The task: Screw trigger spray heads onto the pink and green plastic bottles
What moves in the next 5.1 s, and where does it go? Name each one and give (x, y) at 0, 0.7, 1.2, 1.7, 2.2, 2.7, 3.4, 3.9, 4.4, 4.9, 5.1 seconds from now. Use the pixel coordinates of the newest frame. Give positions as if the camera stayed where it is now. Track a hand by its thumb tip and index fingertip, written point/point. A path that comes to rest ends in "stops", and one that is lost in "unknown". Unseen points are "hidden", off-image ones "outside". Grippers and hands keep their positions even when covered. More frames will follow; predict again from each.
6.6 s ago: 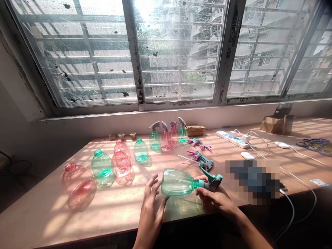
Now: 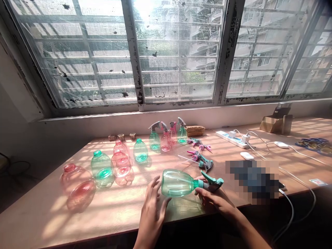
left hand: (167, 196)/(165, 180) (170, 195)/(166, 180) (169, 188)/(169, 175) (170, 188)/(170, 176) (169, 189)/(169, 179) (167, 189)/(167, 176) (169, 190)/(164, 174) (168, 190)/(165, 178) (167, 188)/(165, 176) (169, 190)/(165, 177) (164, 185)/(163, 176)

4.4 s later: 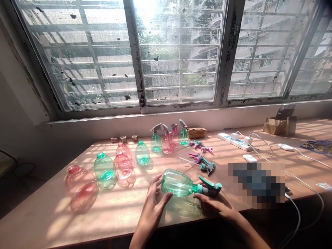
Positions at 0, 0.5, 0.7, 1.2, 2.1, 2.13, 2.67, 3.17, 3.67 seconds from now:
green bottle with teal and gray spray head: (182, 184) (183, 183) (182, 186) (181, 186) (184, 181) (184, 181) (180, 188) (179, 182) (180, 144)
left hand: (169, 190)/(166, 178) (171, 193)/(167, 179) (166, 188)/(164, 178) (167, 187)/(166, 183) (168, 191)/(167, 180) (168, 191)/(167, 180) (167, 189)/(166, 179) (165, 186)/(162, 172) (177, 198)/(174, 181)
right hand: (196, 193)/(196, 192) (196, 192)/(196, 191) (194, 194)/(194, 188) (194, 195)/(194, 188) (195, 190)/(197, 193) (196, 190)/(197, 194) (195, 205)/(195, 196) (193, 192)/(197, 196) (178, 135)/(182, 133)

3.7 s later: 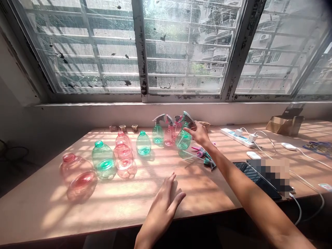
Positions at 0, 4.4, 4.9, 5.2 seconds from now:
green bottle with teal and gray spray head: (184, 137) (179, 133) stops
pink plastic bottle: (124, 158) (129, 149) (146, 177) (153, 177)
left hand: (182, 192)/(177, 174) (134, 148)/(125, 139) (153, 177)/(139, 162) (158, 179)/(141, 169)
right hand: (183, 126)/(187, 125) (224, 178)/(225, 161) (207, 141)/(207, 145) (203, 144)/(205, 144)

